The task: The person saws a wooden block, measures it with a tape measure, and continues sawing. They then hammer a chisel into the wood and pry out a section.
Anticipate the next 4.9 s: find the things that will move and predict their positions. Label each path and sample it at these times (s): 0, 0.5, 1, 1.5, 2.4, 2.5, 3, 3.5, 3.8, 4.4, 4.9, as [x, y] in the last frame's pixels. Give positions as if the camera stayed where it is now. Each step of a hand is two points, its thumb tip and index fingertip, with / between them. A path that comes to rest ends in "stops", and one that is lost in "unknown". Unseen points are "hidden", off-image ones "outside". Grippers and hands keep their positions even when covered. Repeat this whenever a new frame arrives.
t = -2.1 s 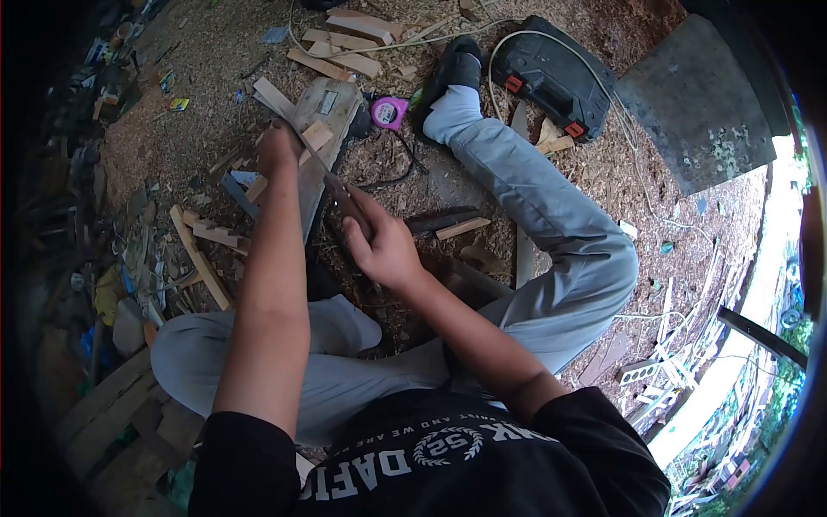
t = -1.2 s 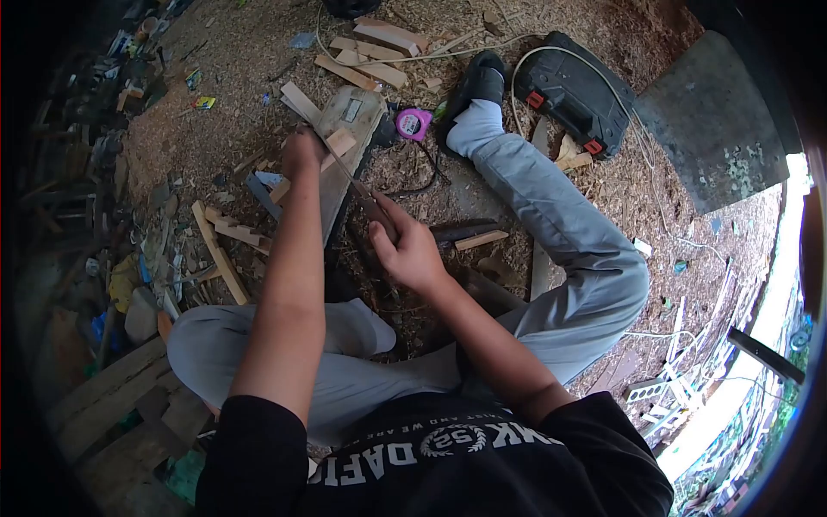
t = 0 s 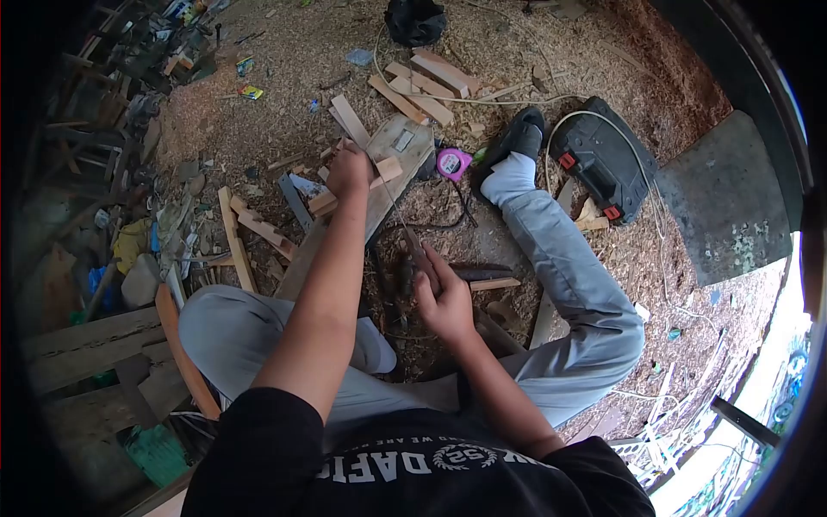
hand saw with brown handle: [403, 224] [400, 215] [396, 221] [399, 210] [404, 210] [399, 207] [401, 207] [402, 219] [406, 222] [404, 215] [397, 198]
right hand: [419, 269]/[427, 238] [414, 263]/[421, 235] [413, 273]/[424, 242] [417, 265]/[426, 234] [418, 261]/[428, 233] [412, 253]/[421, 226] [418, 255]/[426, 227] [415, 261]/[424, 230] [417, 267]/[426, 236] [420, 268]/[429, 241] [407, 239]/[416, 217]

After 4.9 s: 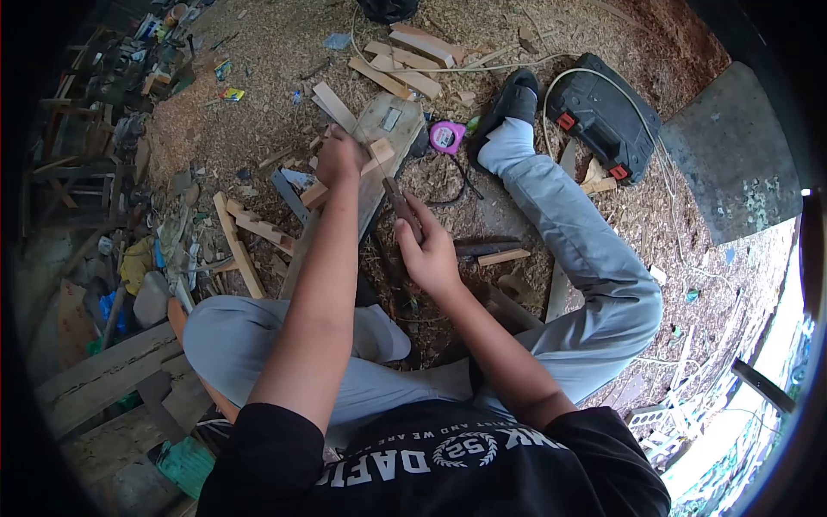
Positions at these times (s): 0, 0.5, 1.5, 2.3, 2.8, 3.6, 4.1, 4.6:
hand saw with brown handle: [386, 181] [432, 173] [414, 195] [410, 192] [413, 190] [392, 197] [389, 198] [390, 204]
light wooden block: [348, 173] [348, 178] [352, 201] [350, 194] [348, 191] [344, 177] stops
left hand: [336, 126]/[342, 146] [339, 129]/[350, 154] [387, 193]/[362, 180] [372, 189]/[364, 185] [367, 181]/[362, 175] [332, 136]/[330, 144] [332, 135]/[325, 138] [329, 130]/[330, 137]
right hand: [401, 223]/[409, 198] [446, 230]/[456, 199] [434, 245]/[441, 216] [431, 242]/[439, 214] [433, 238]/[440, 211] [420, 247]/[426, 216] [412, 247]/[419, 216] [411, 254]/[418, 216]

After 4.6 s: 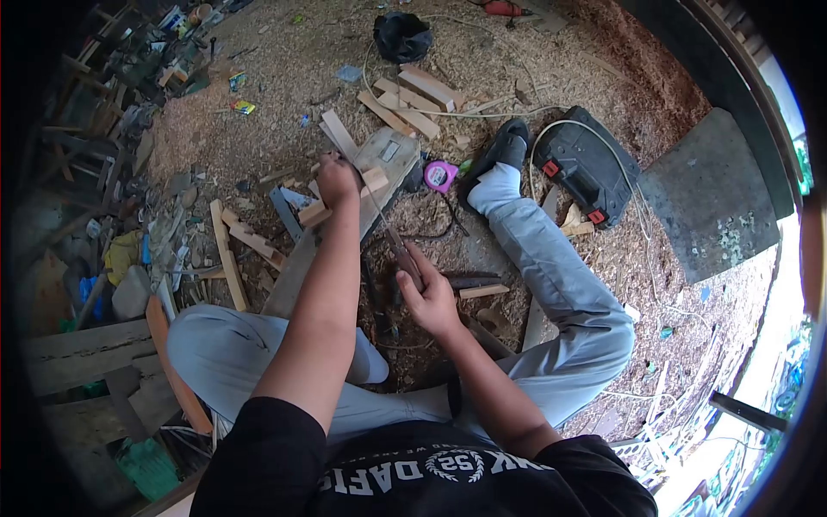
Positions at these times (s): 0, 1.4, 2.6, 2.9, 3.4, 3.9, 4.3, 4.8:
hand saw with brown handle: [388, 226] [394, 222] [390, 210] [384, 210] [382, 206] [382, 208] [388, 224] [383, 210]
left hand: [336, 155]/[335, 162] [342, 156]/[341, 174] stops
right hand: [403, 273]/[411, 241] [405, 269]/[414, 238] [404, 255]/[408, 231] [400, 251]/[405, 228] [398, 247]/[402, 224] [398, 249]/[405, 223] [406, 273]/[409, 245] [400, 256]/[402, 234]

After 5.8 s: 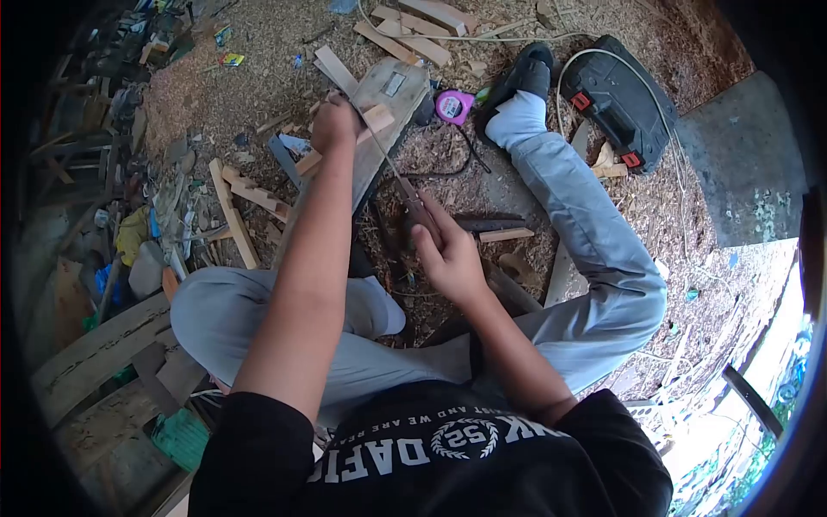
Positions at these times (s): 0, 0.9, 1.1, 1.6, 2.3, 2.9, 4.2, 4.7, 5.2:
hand saw with brown handle: [398, 177] [402, 185] [390, 162] [391, 162] [397, 160] [394, 154] [406, 167] [409, 173] [395, 170]
right hand: [416, 224]/[425, 187] [423, 242]/[430, 207] [407, 207]/[411, 175] [414, 219]/[422, 185] [411, 204]/[417, 171] [404, 200]/[415, 165] [421, 218]/[427, 184] [424, 220]/[429, 187] [412, 214]/[421, 183]

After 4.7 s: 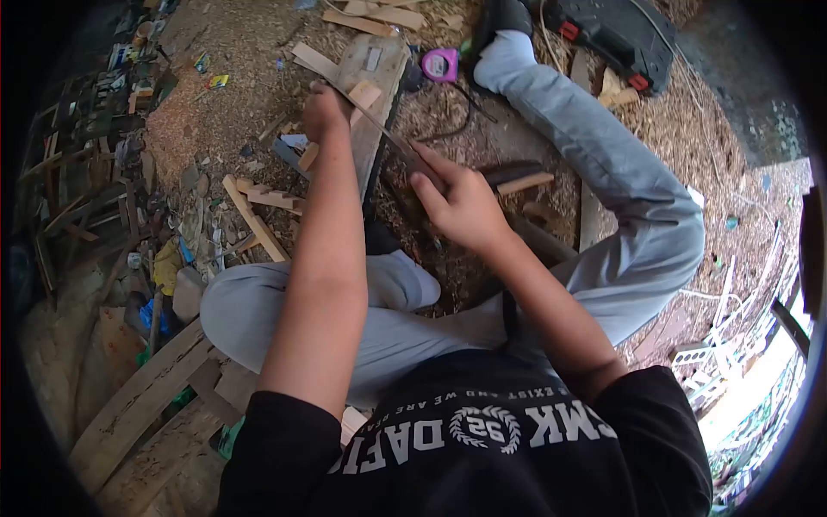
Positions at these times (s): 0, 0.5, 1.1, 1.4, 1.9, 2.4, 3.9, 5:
hand saw with brown handle: [392, 137] [383, 139] [340, 204] [343, 190] [344, 171] [391, 179] [376, 240] [333, 159]
light wooden block: [340, 125] [337, 121] [319, 186] [316, 181] [316, 183] [325, 186] [331, 129] [332, 120]
left hand: [313, 81]/[326, 102] [308, 81]/[323, 98] [284, 152]/[294, 155] [282, 143]/[290, 148] [281, 147]/[288, 151] [308, 151]/[310, 158] [344, 106]/[333, 106] [325, 93]/[333, 113]
right hand: [417, 180]/[417, 147] [409, 178]/[414, 145] [364, 228]/[372, 198] [368, 217]/[373, 188] [388, 233]/[390, 181] [434, 235]/[433, 193] [428, 317]/[432, 257] [354, 188]/[363, 142]

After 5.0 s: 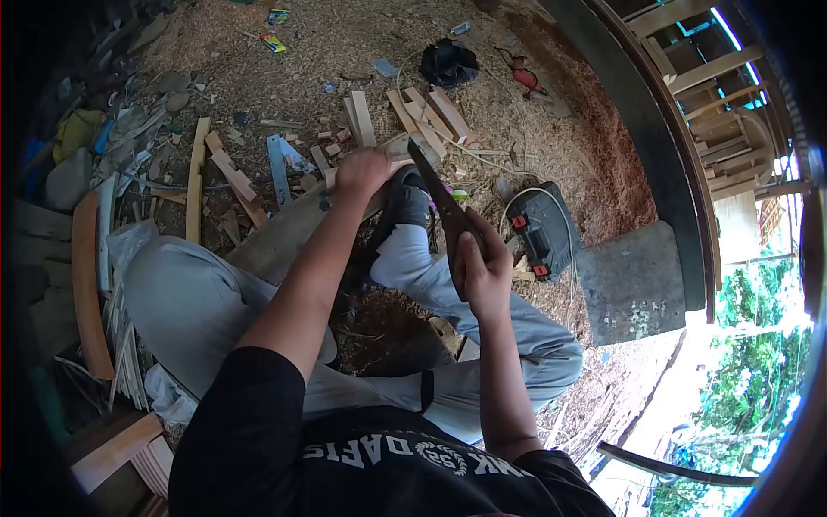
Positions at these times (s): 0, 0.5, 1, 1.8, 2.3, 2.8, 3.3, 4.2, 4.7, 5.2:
hand saw with brown handle: [447, 209] [475, 215] [495, 251] [451, 248] [453, 202] [437, 190] [433, 191] [416, 195] [426, 211] [440, 217]
light wooden block: [370, 172] [392, 175] [364, 189] [354, 204] [376, 176] [375, 175] [382, 174] [360, 182] stops
left hand: [389, 153]/[372, 168] [412, 155]/[397, 161] [379, 166]/[365, 171] [375, 187]/[360, 186] [393, 161]/[383, 159] [388, 145]/[382, 143] [393, 142]/[391, 133] [368, 142]/[358, 144] [367, 149]/[358, 165] [372, 152]/[360, 162]
right hand: [463, 235]/[464, 215] [492, 242]/[493, 221] [505, 286]/[505, 265] [466, 309]/[477, 278] [460, 243]/[462, 227] [447, 225]/[449, 212] [442, 226]/[447, 210] [426, 233]/[429, 217] [438, 249]/[440, 228] [447, 258]/[447, 236]

